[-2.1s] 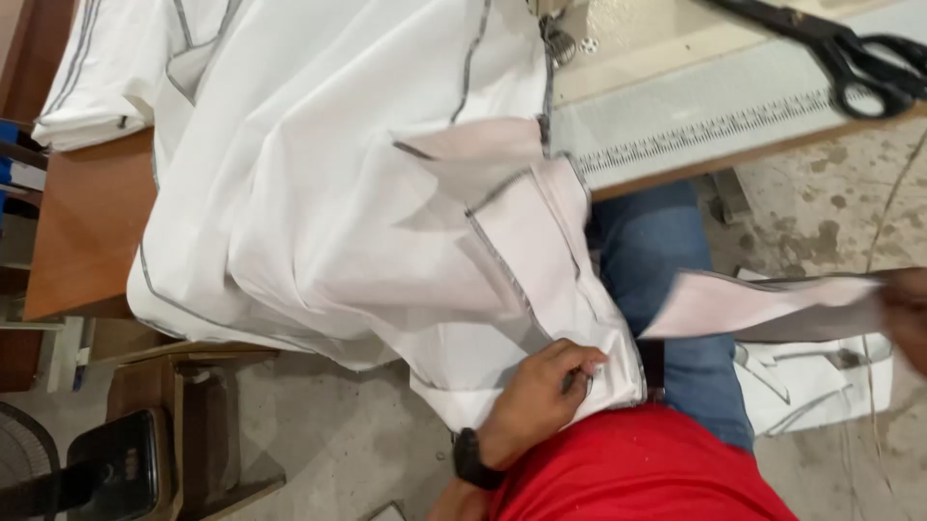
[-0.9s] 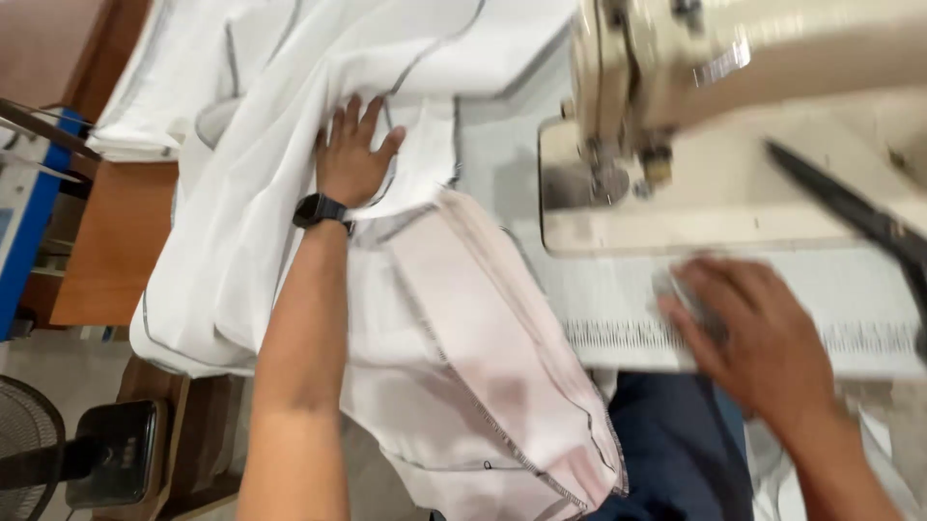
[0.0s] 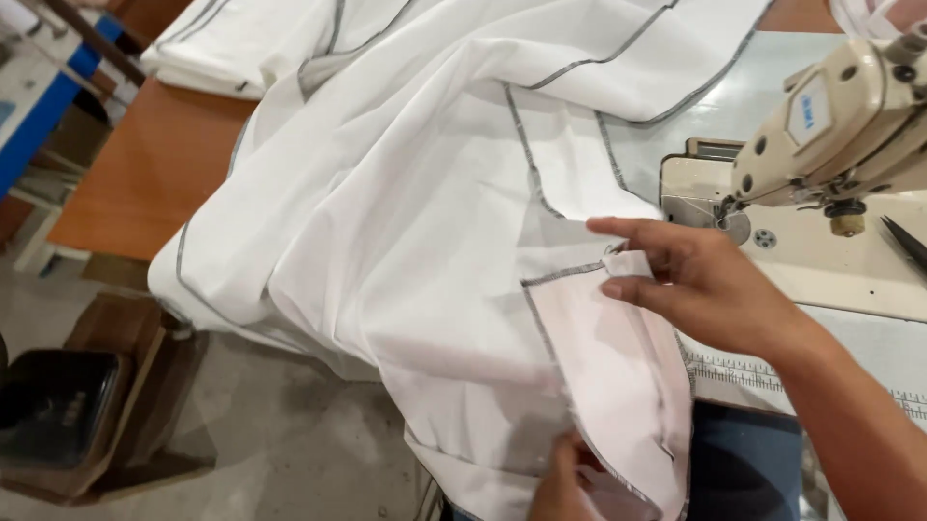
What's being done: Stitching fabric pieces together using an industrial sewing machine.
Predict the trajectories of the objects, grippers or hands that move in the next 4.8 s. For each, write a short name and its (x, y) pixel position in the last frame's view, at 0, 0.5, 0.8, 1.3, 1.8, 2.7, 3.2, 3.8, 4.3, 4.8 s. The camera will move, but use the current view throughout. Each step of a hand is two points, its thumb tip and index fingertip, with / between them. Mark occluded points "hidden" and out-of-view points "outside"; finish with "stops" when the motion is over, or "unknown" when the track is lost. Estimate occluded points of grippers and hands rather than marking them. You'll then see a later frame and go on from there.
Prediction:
white garment with dark overlocked edges: (427, 246) (432, 225) (453, 209) (475, 168) (479, 165) (409, 158) (432, 163) (471, 166) (541, 137) (517, 156)
right hand: (616, 290)/(599, 231) (780, 390)/(743, 384) (743, 352)/(708, 317) (661, 331)/(636, 281) (648, 315)/(649, 277) (492, 136)/(490, 126) (710, 256)/(692, 240) (616, 391)/(615, 363) (590, 341)/(600, 311) (631, 353)/(648, 320)

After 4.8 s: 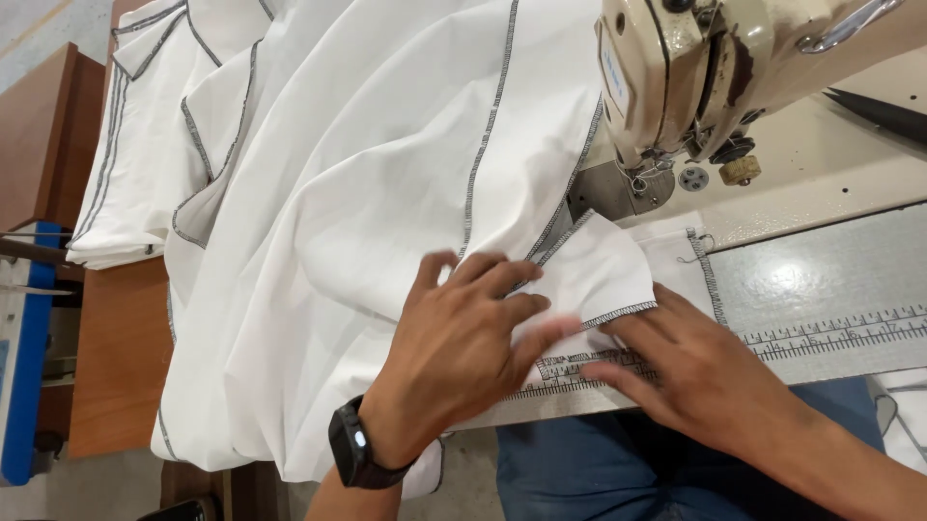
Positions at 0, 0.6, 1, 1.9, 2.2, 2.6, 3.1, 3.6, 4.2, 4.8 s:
white garment with dark overlocked edges: (362, 217) (365, 218) (362, 218) (382, 215) (376, 231) (361, 243) (353, 251) (354, 245) (345, 276) (344, 287)
left hand: (578, 338)/(539, 294) (554, 230)/(556, 222) (572, 249)/(570, 234) (613, 272)/(607, 256) (642, 298)/(617, 258) (641, 296)/(613, 284) (604, 274)/(594, 235) (609, 258)/(607, 245) (603, 254)/(606, 239) (592, 263)/(592, 248)
right hand: (595, 379)/(605, 327) (630, 340)/(612, 302) (663, 352)/(654, 324) (662, 288)/(680, 246) (667, 296)/(666, 242) (663, 294)/(659, 247) (632, 289)/(650, 243) (633, 276)/(645, 259) (621, 270)/(639, 233) (606, 281)/(603, 246)

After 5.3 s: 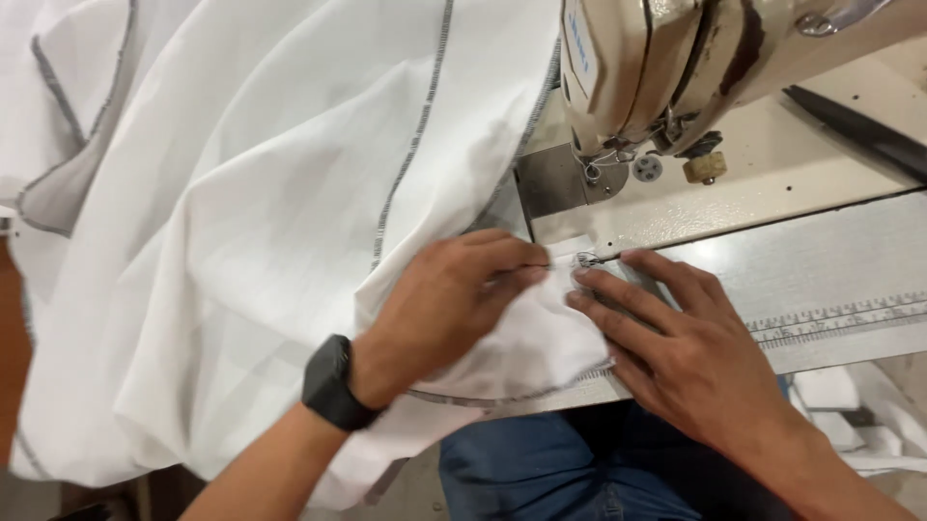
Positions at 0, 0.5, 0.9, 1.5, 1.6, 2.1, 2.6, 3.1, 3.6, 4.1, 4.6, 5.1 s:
white garment with dark overlocked edges: (268, 232) (276, 247) (254, 259) (268, 255) (275, 252) (272, 256) (260, 276) (259, 277) (266, 279) (264, 286) (257, 288) (266, 293)
left hand: (537, 279)/(542, 265) (552, 301)/(552, 284) (540, 281)/(537, 270) (542, 267)/(538, 251) (541, 267)/(537, 250) (542, 271)/(532, 240) (517, 280)/(510, 257) (515, 284)/(520, 259) (508, 285)/(513, 249) (502, 296)/(521, 263) (503, 293)/(525, 256) (513, 285)/(526, 267)
right hand: (609, 357)/(582, 299) (579, 304)/(586, 237) (627, 265)/(617, 234) (626, 378)/(575, 315) (631, 376)/(579, 317) (593, 340)/(564, 287) (578, 325)/(552, 263) (579, 326)/(556, 261) (579, 322)/(565, 264) (586, 325)/(563, 260) (572, 321)/(555, 257) (571, 315)/(551, 258)

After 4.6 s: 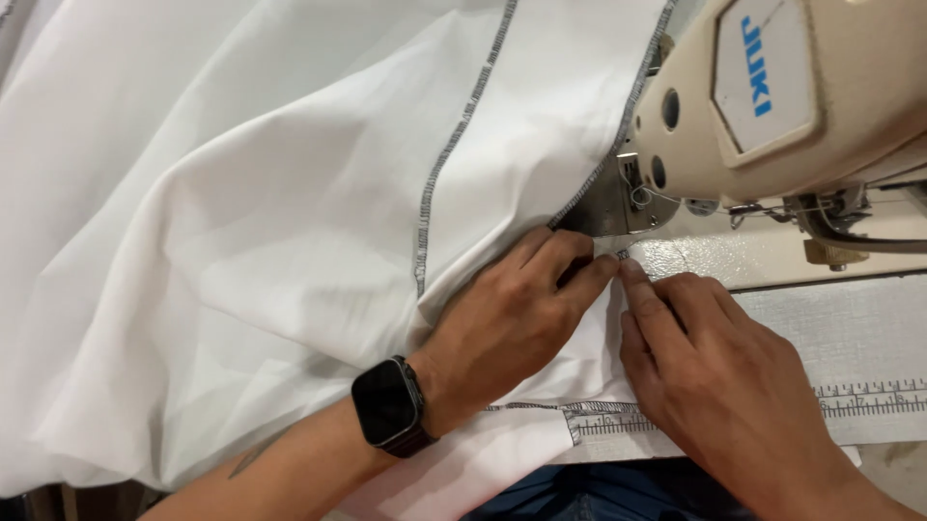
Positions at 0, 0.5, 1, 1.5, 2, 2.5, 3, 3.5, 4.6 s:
white garment with dark overlocked edges: (268, 232) (278, 239) (273, 240) (278, 228) (275, 228) (309, 207) (304, 219) (278, 259) (268, 267)
left hand: (565, 292)/(603, 256) (580, 286)/(600, 268) (574, 283)/(608, 259) (579, 291)/(614, 263) (583, 291)/(617, 261) (573, 291)/(629, 260) (577, 285)/(627, 254) (585, 277)/(604, 264) (587, 262)/(605, 249)
right hand: (635, 336)/(632, 264) (638, 330)/(633, 265) (624, 323)/(622, 266) (694, 262)/(646, 216) (754, 216)/(752, 188) (657, 360)/(654, 291) (648, 356)/(648, 290) (651, 360)/(647, 290) (644, 342)/(637, 281)

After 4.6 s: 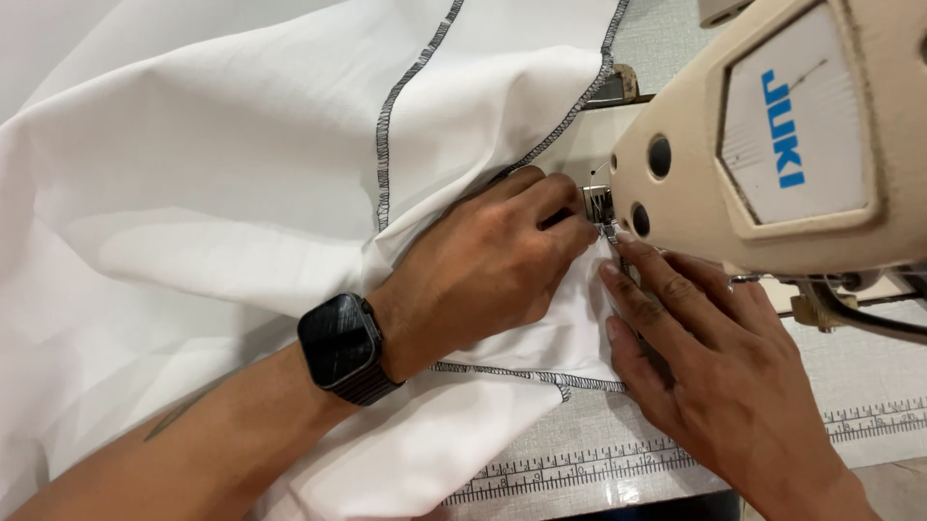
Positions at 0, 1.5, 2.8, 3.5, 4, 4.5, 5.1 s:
white garment with dark overlocked edges: (217, 210) (221, 158) (245, 85) (228, 128) (221, 133) (230, 134) (219, 128)
left hand: (570, 249)/(587, 237) (607, 296)/(628, 230) (619, 290)/(641, 233) (614, 306)/(641, 244) (610, 303)/(630, 244) (609, 303)/(631, 243) (613, 301)/(637, 240)
right hand: (619, 334)/(618, 269) (661, 207)/(666, 165) (646, 208)/(645, 194) (652, 227)/(646, 204) (655, 229)/(653, 204) (668, 237)/(669, 195) (650, 217)/(654, 189)

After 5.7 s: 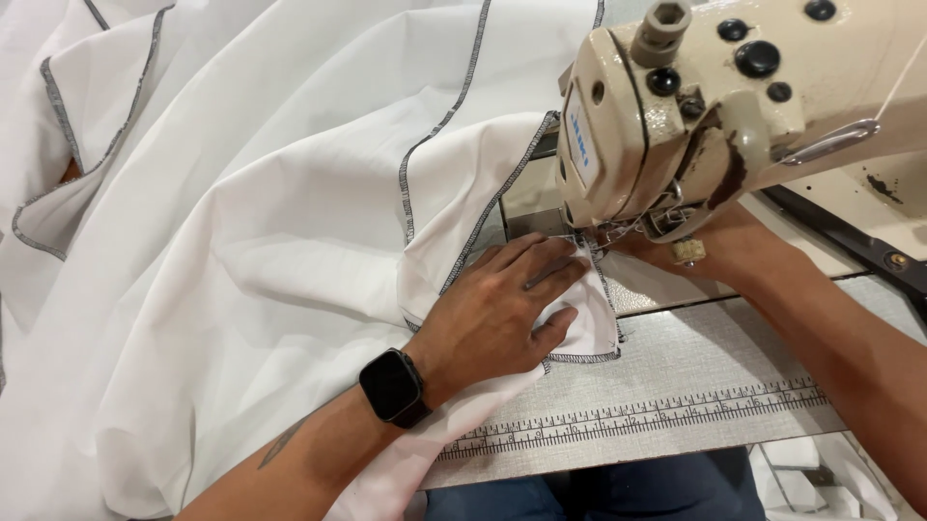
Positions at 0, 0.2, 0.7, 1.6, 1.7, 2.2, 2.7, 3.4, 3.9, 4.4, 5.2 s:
white garment with dark overlocked edges: (275, 253) (280, 248) (279, 255) (313, 235) (320, 227) (300, 253) (285, 292) (282, 284) (270, 270) stops
left hand: (571, 316)/(580, 265) (573, 317)/(581, 263) (575, 318)/(582, 267) (595, 326)/(572, 277) (614, 360)/(571, 271) (598, 341)/(574, 256) (582, 335)/(558, 256) (581, 328)/(558, 252) (586, 329)/(564, 253) (584, 331)/(564, 253) (587, 360)/(564, 263)
right hand: (604, 245)/(607, 210) (607, 246)/(609, 205) (621, 248)/(620, 209) (613, 277)/(616, 254) (619, 278)/(613, 253) (635, 290)/(595, 265) (634, 287)/(595, 265) (635, 293)/(587, 260) (627, 283)/(598, 258) (625, 288)/(600, 260) (630, 291)/(593, 258)

